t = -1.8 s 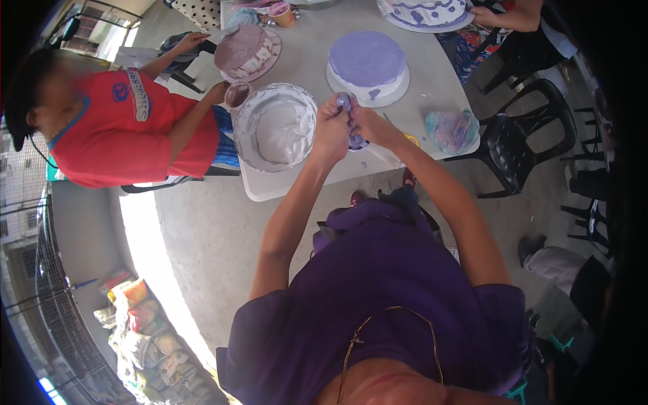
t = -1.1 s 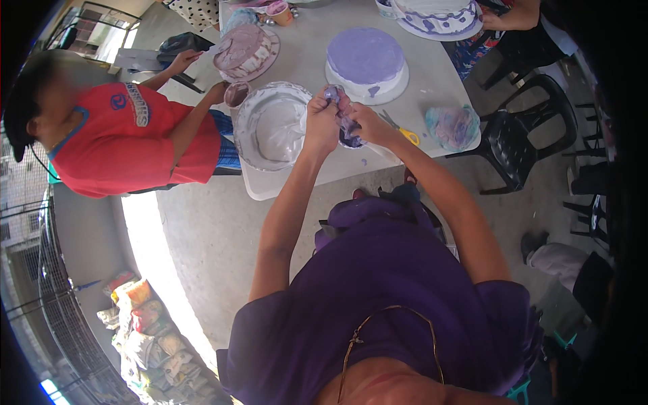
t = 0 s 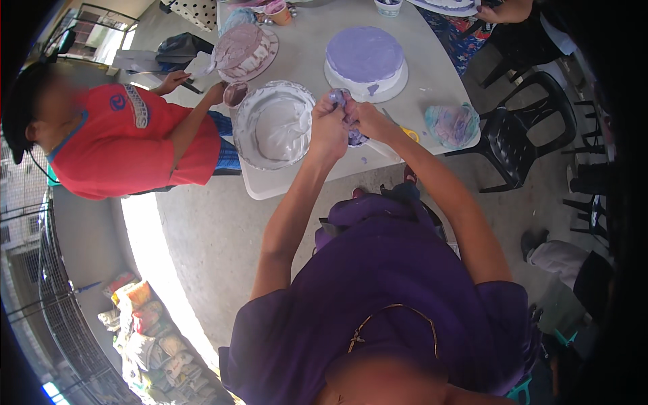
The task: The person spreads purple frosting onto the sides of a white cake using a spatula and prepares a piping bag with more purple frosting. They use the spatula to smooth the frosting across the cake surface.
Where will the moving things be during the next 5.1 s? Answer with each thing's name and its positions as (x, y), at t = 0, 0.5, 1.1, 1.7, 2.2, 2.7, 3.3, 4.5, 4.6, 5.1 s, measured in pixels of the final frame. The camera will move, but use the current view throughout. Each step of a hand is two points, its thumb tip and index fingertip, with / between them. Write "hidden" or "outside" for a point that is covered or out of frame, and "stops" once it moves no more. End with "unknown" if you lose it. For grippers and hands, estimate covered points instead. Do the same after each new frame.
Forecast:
purple piping bag: (343, 108) (339, 108) (339, 109) (340, 110) (334, 105) (334, 105) (325, 103) (335, 124) (334, 123) (344, 130)
left hand: (349, 108)/(348, 99) (343, 107)/(343, 98) (345, 109)/(345, 99) (347, 111)/(347, 102) (337, 97)/(338, 90) (339, 100)/(340, 92) (318, 90)/(317, 85) (301, 162)/(301, 142) (308, 163)/(306, 141) (344, 136)/(339, 127)
right hand: (352, 128)/(348, 118) (353, 125)/(350, 118) (353, 125)/(351, 121) (356, 126)/(350, 124) (347, 129)/(346, 124) (353, 125)/(352, 123) (355, 124)/(351, 119) (362, 107)/(361, 102) (360, 108)/(360, 101) (355, 115)/(354, 109)

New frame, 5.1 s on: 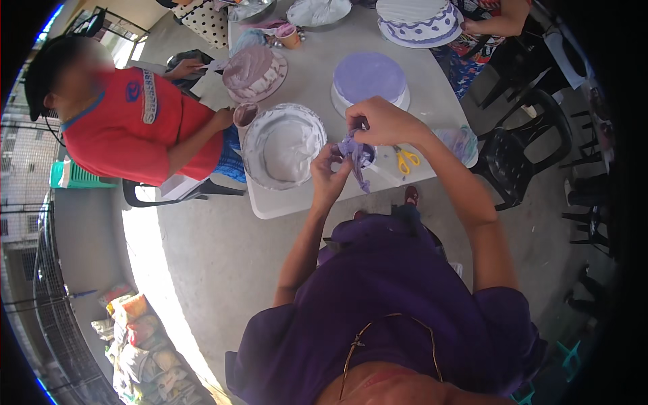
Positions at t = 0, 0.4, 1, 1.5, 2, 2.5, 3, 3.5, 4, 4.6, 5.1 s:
purple piping bag: (352, 152) (345, 143) (356, 142) (442, 83) (456, 141) stops
left hand: (351, 158)/(346, 149) (341, 152)/(335, 145) (342, 151)/(337, 150) (418, 80)/(416, 73) (450, 135)/(444, 135) (449, 130)/(436, 123) (404, 94)/(401, 80) (337, 189)/(335, 179) (350, 190)/(346, 178) (447, 177)/(446, 167) (452, 155)/(448, 156)
right hand: (362, 138)/(361, 132) (361, 136)/(359, 131) (371, 130)/(372, 132) (475, 140)/(473, 134) (485, 161)/(484, 158) (475, 149)/(477, 143) (468, 150)/(477, 137) (431, 162)/(429, 151) (463, 156)/(465, 144) (475, 153)/(482, 149) (474, 154)/(476, 147)

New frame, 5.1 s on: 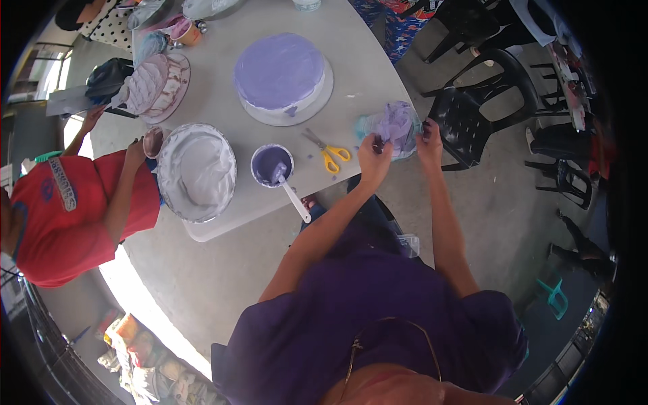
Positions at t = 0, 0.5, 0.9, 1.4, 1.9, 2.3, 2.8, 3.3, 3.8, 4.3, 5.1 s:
purple piping bag: (396, 125) (315, 144) (256, 168) (176, 211) (162, 232) (162, 240) (160, 247) (161, 260) (169, 244) (162, 249) (166, 271)
yellow-handled scissors: (328, 150) (338, 165) (349, 114) (377, 87) stops
round pastel cleaning cloth: (380, 132) (380, 132) (380, 132) (386, 142) (333, 151) (322, 171) (324, 200) (305, 197) (331, 189) (369, 159) (282, 211)
left hand: (388, 143)/(383, 144) (328, 173)/(324, 164) (282, 188)/(277, 181) (203, 216)/(204, 216) (179, 234)/(183, 234) (184, 243)/(180, 236) (181, 250)/(180, 245) (183, 262)/(177, 251) (185, 247)/(185, 235) (175, 251)/(178, 241) (180, 270)/(179, 258)
right hand: (416, 133)/(419, 125) (332, 151)/(332, 138) (360, 114)/(364, 105) (370, 137)/(378, 120) (316, 158)/(314, 142) (313, 184)/(307, 174) (319, 218)/(310, 212) (301, 210)/(294, 200) (322, 196)/(320, 186) (377, 151)/(383, 142) (275, 217)/(270, 214)

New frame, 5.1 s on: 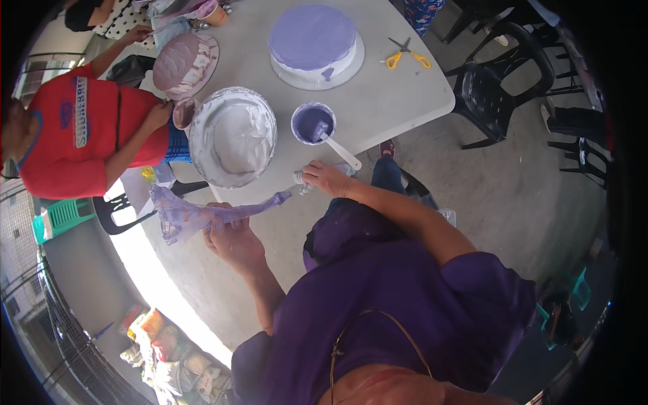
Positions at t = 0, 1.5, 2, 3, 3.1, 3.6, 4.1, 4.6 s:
purple piping bag: (194, 216) (382, 62) (412, 71) (400, 63) (400, 63) (409, 68) stops
round pastel cleaning cloth: (319, 175) (413, 89) stops
white spatula: (337, 148) (337, 148) (337, 148) (337, 148) (337, 148) (337, 148) (343, 138) (337, 117)
left hand: (211, 218)/(211, 206) (393, 86)/(389, 77) (420, 83)/(417, 83) (401, 66)/(395, 69) (401, 67)/(392, 70) (299, 86)/(287, 73) (248, 124)/(241, 111) (314, 139)/(300, 124)
right hand: (312, 182)/(307, 179) (431, 79)/(430, 69) (445, 80)/(444, 74) (438, 72)/(435, 64) (439, 71)/(436, 62) (368, 108)/(366, 113) (358, 151)/(354, 154) (376, 137)/(375, 128)

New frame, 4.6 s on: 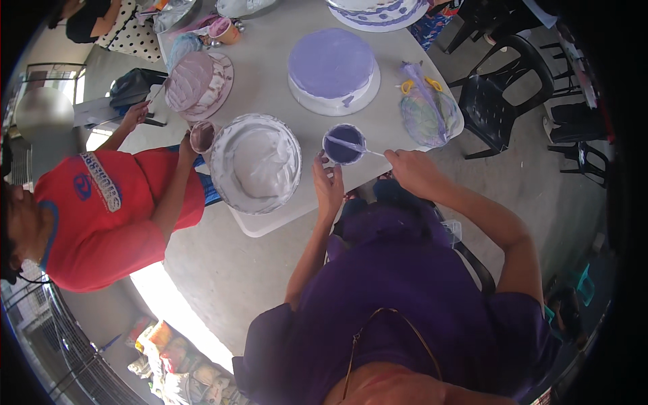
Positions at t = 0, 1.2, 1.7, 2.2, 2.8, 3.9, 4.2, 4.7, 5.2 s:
white spatula: (364, 151) (377, 133) (381, 136) (405, 112) (382, 94) (380, 86) (389, 82) (389, 70) (385, 64)
left hand: (338, 166)/(324, 151) (331, 153)/(323, 142) (332, 152)/(324, 141) (332, 154)/(322, 143) (331, 152)/(319, 142) (300, 127)/(296, 124) (298, 126)/(291, 120) (299, 128)/(288, 120) (298, 131)/(288, 121)
right hand: (398, 167)/(397, 159) (412, 143)/(408, 137) (413, 149)/(413, 142) (414, 147)/(405, 141) (380, 124)/(379, 106) (382, 120)/(382, 102) (387, 118)/(389, 98) (390, 102)/(388, 85) (388, 87)/(384, 79)

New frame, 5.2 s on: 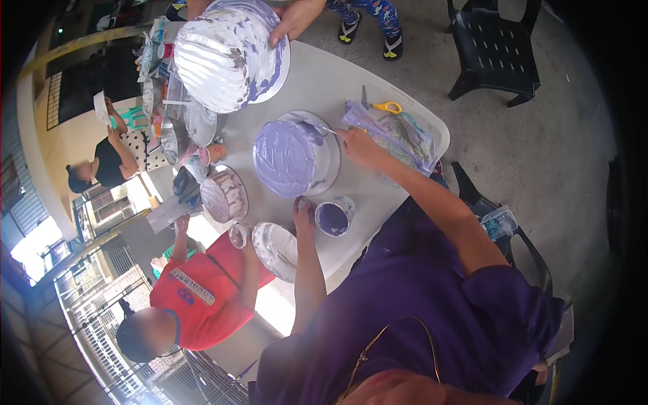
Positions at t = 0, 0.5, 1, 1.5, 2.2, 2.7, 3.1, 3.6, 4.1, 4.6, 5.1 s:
white spatula: (324, 129) (325, 131) (331, 147) (343, 159) (333, 163) (333, 160) (326, 153) (339, 147) (328, 171) (311, 180) (325, 165)
left hand: (309, 203)/(300, 195) (309, 203)/(300, 194) (309, 203)/(300, 193) (310, 203)/(301, 193) (313, 200)/(304, 190) (313, 202)/(304, 192) (312, 201)/(302, 191) (297, 196)/(289, 188) (302, 184)/(287, 181) stops
right hand: (344, 144)/(338, 135) (343, 145)/(338, 136) (354, 173)/(346, 154) (372, 180)/(364, 165) (361, 142)/(353, 142) (355, 135)/(345, 138) (349, 129)/(339, 130) (371, 167)/(362, 156) (328, 188)/(324, 176) (305, 195)/(305, 183) (323, 178)/(320, 168)

